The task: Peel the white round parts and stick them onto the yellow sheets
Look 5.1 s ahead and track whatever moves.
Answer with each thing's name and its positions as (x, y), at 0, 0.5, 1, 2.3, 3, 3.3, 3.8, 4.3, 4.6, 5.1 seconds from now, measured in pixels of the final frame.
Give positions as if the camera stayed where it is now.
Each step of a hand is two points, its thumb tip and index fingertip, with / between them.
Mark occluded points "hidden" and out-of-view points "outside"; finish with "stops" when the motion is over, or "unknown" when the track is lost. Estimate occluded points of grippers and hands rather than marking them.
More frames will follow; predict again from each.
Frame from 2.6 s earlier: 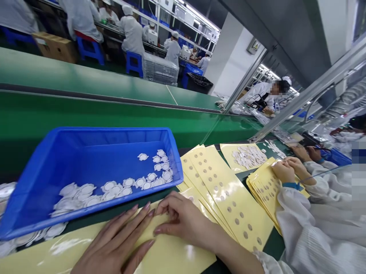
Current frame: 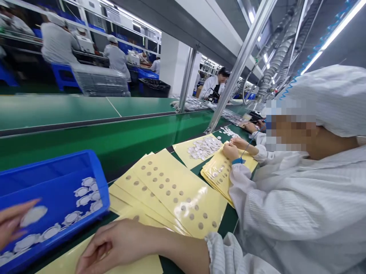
white round plastic part: hidden (72, 268) outside outside outside outside outside outside outside outside
right hand: outside outside outside/(85, 269) outside/(88, 271) outside/(87, 270) outside/(87, 271) outside/(87, 270) outside/(88, 260) (69, 259)/(77, 270) outside

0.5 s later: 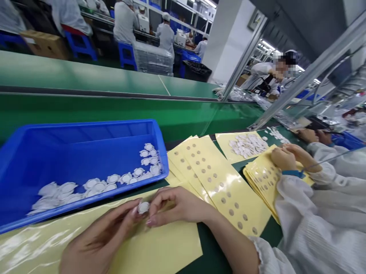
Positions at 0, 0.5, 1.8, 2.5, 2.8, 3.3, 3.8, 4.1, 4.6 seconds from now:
white round plastic part: (144, 207) (137, 212) (139, 213) (139, 214) (139, 214) (138, 214) (137, 215) (139, 214) (134, 224)
left hand: (132, 217)/(129, 208) (132, 214)/(132, 218) (132, 214)/(129, 222) (134, 216)/(130, 223) (134, 215)/(129, 223) (135, 214)/(129, 223) (132, 217)/(127, 227) (133, 214)/(128, 222) (119, 236)/(126, 246)
right hand: (148, 228)/(151, 221) (139, 209)/(151, 213) (136, 211)/(151, 214) (137, 210)/(151, 213) (137, 210)/(151, 214) (137, 210)/(151, 213) (136, 213)/(151, 206) (144, 200)/(144, 210) (136, 220)/(147, 228)

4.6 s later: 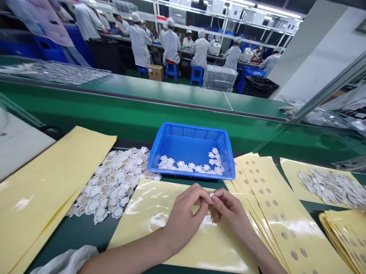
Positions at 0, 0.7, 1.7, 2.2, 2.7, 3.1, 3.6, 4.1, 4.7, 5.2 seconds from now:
left hand: (206, 198)/(209, 206) (119, 179)/(120, 177) (213, 212)/(212, 188) (211, 206)/(214, 194) (211, 206)/(214, 192) (209, 196)/(211, 188) (193, 163)/(192, 161) (214, 205)/(211, 200) (213, 205)/(212, 192) (213, 205)/(212, 193)
right hand: (213, 194)/(213, 206) (210, 198)/(207, 210) (214, 203)/(214, 193) (211, 198)/(211, 197) (211, 198)/(212, 199) (213, 197)/(217, 199) (215, 197)/(218, 199) (225, 188)/(224, 194) (212, 194)/(214, 201) (210, 195)/(213, 202)

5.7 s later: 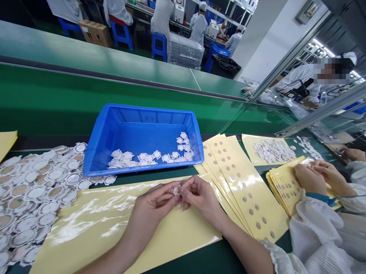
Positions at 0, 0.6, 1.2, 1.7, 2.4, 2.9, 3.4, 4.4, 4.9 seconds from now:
white round plastic part: (177, 190) (176, 190) (177, 191) (135, 210) hidden hidden hidden hidden hidden
left hand: (181, 198)/(181, 183) (181, 198)/(181, 183) (181, 198)/(181, 182) (139, 211)/(145, 206) (185, 212)/(187, 191) (183, 203)/(185, 195) (182, 202)/(185, 196) (161, 156)/(157, 153) (164, 155)/(160, 153)
right hand: (176, 190)/(183, 192) (176, 190)/(182, 192) (176, 191)/(178, 191) (186, 182)/(180, 186) (187, 205)/(187, 190) (185, 201)/(185, 197) (185, 201)/(184, 198) (185, 196)/(191, 196) (186, 192)/(191, 193)

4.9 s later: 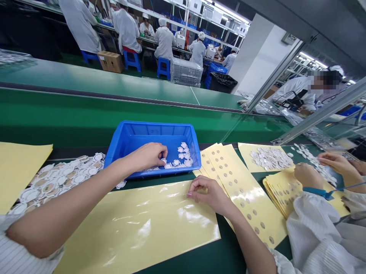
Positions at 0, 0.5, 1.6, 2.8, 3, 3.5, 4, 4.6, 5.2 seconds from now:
white round plastic part: (164, 161) (181, 196) (178, 197) (178, 196) (178, 196) (179, 193) (178, 193) hidden hidden
left hand: (167, 162)/(164, 160) (186, 202)/(187, 194) (182, 202)/(183, 193) (183, 202)/(184, 192) (183, 201)/(184, 192) (183, 198)/(184, 187) (180, 194)/(181, 186) (79, 192)/(87, 181) (189, 205)/(190, 187)
right hand: (186, 194)/(190, 196) (195, 177)/(196, 183) (178, 192)/(184, 198) (178, 192)/(184, 197) (178, 193)/(183, 198) (180, 189)/(183, 193) (182, 187)/(184, 188) (184, 188)/(183, 188) (196, 176)/(195, 182)

